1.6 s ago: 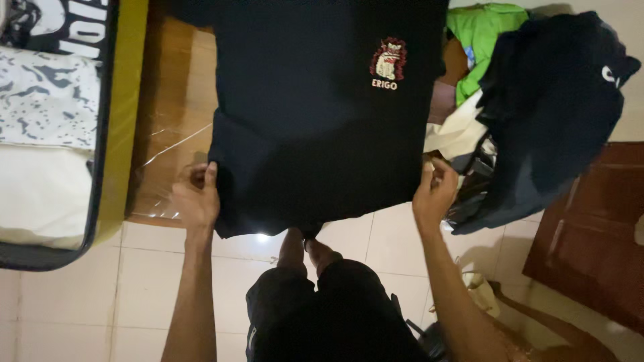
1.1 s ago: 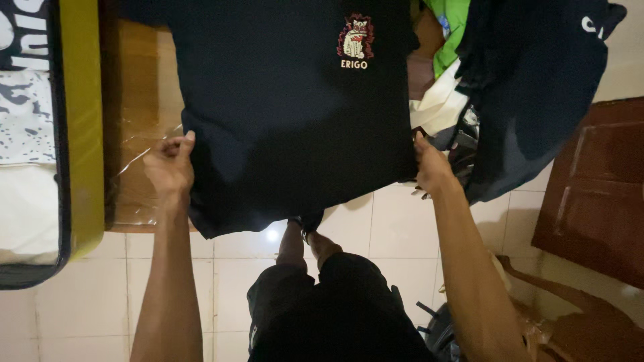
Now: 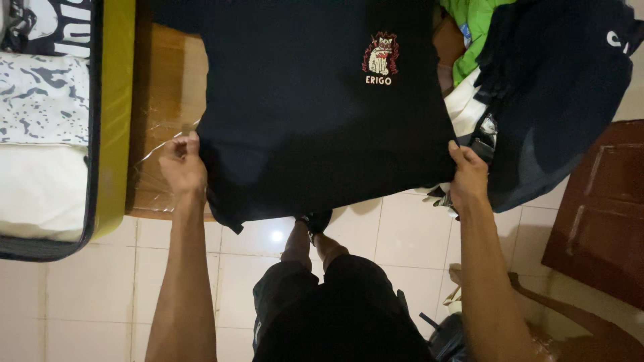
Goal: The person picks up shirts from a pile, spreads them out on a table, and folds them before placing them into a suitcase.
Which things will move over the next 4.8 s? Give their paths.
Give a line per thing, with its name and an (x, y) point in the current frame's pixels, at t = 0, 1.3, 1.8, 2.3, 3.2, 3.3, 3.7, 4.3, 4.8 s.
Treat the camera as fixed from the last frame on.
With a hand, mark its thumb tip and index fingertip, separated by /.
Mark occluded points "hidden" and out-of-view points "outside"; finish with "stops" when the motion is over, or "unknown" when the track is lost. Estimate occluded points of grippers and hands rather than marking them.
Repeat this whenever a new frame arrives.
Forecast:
black ERIGO t-shirt: (320, 88) (331, 84) (333, 84) (328, 82) (320, 85) (323, 87) (334, 87) stops
left hand: (198, 133)/(198, 137) (218, 208)/(215, 206) (232, 207)/(215, 208) (215, 220)/(212, 221) (206, 198)/(188, 194) (203, 194)/(190, 189) (196, 122)/(169, 98) outside outside
right hand: (451, 144)/(445, 150) (441, 184)/(442, 184) (436, 194)/(438, 188) (443, 198)/(442, 205) (320, 142)/(332, 114) (308, 119)/(318, 87) (282, 33)/outside outside outside

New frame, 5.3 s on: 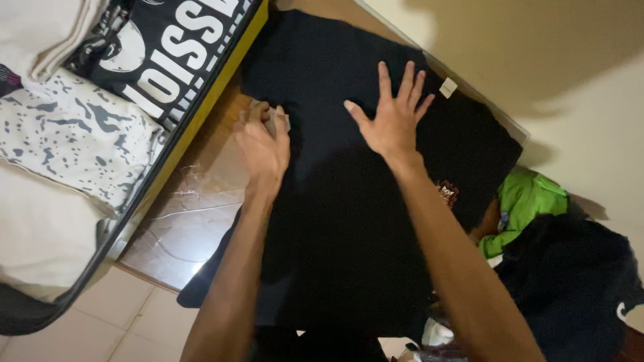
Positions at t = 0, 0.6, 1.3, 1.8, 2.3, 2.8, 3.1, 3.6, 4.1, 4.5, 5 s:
black ERIGO t-shirt: (362, 185) (363, 191) (371, 194) (367, 190) (371, 195) (373, 202) (382, 211) (391, 218) (395, 225) (399, 228) (410, 229)
left hand: (281, 111)/(267, 103) (319, 103)/(312, 103) (305, 208)/(284, 179) (270, 234)/(261, 225) (293, 239)/(287, 228) (324, 258)/(321, 247) (342, 268)/(341, 257) (368, 279)/(365, 266) (380, 285)/(381, 270) (392, 289)/(382, 267) (376, 251)/(371, 220)
right hand: (347, 106)/(385, 64) (330, 106)/(341, 90) (361, 134)/(394, 103) (407, 126)/(412, 115) (444, 102)/(442, 115) (468, 134)/(450, 133) (499, 156)/(488, 141) (519, 177)/(510, 162) (534, 175)/(525, 155) (506, 169)/(507, 156) (466, 159)/(506, 142)

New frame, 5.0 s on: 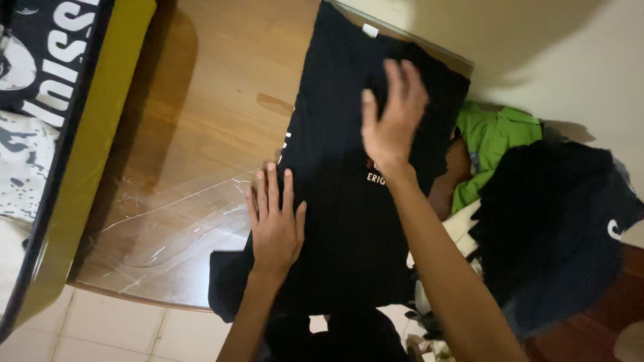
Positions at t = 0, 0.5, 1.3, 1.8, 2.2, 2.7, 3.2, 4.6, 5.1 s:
black ERIGO t-shirt: (340, 179) (340, 179) (327, 161) (316, 154) (281, 150) (226, 139) (212, 158) (246, 152) (259, 152)
left hand: (302, 201)/(288, 170) (306, 199)/(276, 170) (245, 216)/(239, 213) (237, 217)/(229, 212) (198, 215)/(194, 215) (125, 199)/(114, 192) (90, 277)/(43, 284) (136, 327)/(131, 321) (92, 305)/(89, 304)
right hand: (374, 91)/(404, 62) (301, 55)/(314, 16) outside outside outside outside (184, 65)/(170, 25) (169, 289)/(157, 285) (173, 304)/(160, 299)

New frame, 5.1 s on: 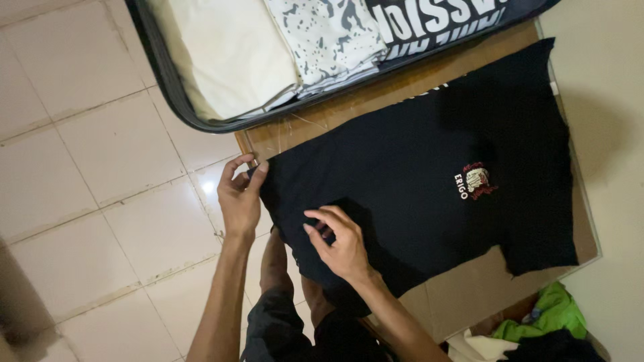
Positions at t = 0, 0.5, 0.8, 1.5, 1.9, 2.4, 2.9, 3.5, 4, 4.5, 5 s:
black ERIGO t-shirt: (415, 181) (411, 181) (407, 179) (405, 169) (405, 169) (405, 169) (410, 167) (415, 172) (421, 173) (426, 167) (416, 161)
left hand: (263, 166)/(253, 159) (250, 163)/(250, 159) (267, 186)/(243, 176) (264, 190)/(239, 174) (331, 231)/(313, 211) (456, 306)/(455, 288) (459, 326)/(452, 297) (461, 309)/(459, 305) (451, 282)/(452, 274) (428, 252)/(427, 245) (421, 214)/(406, 210)
right hand: (308, 225)/(306, 212) (326, 219)/(329, 200) (391, 173)/(386, 175) (389, 177)/(402, 177) (453, 224)/(460, 224) (573, 309)/(569, 310) (606, 281)/(617, 285) (598, 260)/(606, 268) (631, 247)/(627, 247) outside/(639, 168) (586, 102)/(585, 91)

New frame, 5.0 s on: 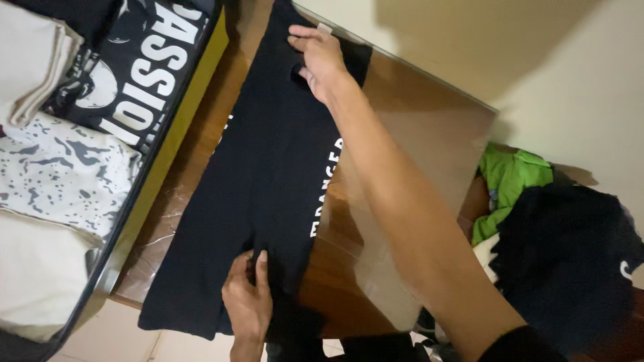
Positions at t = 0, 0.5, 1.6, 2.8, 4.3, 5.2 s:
left hand: (260, 253)/(256, 255) (254, 253)/(253, 248) (246, 253)/(242, 249) (295, 246)/(275, 215) (318, 132)/(311, 103) (252, 86)/(265, 97)
right hand: (293, 39)/(288, 28) (305, 24)/(301, 18) (290, 18)/(292, 6) (326, 75)/(344, 47) (284, 33)/(287, 45) (308, 79)/(311, 88)

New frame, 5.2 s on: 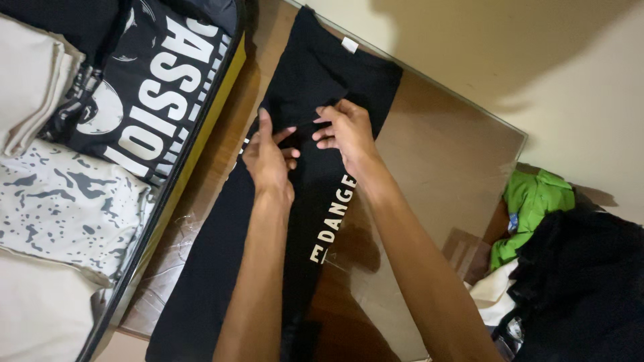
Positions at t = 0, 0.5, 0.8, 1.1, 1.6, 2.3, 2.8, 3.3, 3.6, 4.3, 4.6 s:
black ERIGO t-shirt: (279, 193) (276, 187) (276, 184) (275, 181) (280, 185) (265, 186) (265, 186) (265, 186) (259, 186) (257, 183) (254, 183)
left hand: (263, 115)/(274, 123) (277, 133)/(279, 127) (272, 126)/(284, 138) (270, 128)/(279, 137) (277, 117)/(268, 111) (289, 155)/(265, 123) (235, 333)/(194, 329) outside outside outside outside
right hand: (321, 108)/(323, 116) (333, 73)/(340, 77) (329, 83)/(336, 92) (321, 50)/(332, 62) (316, 40)/(322, 45) (319, 119)/(325, 110) (279, 266)/(278, 247) (254, 352)/(258, 331) outside/(257, 351) (242, 324)/(242, 310) (243, 325)/(243, 312)

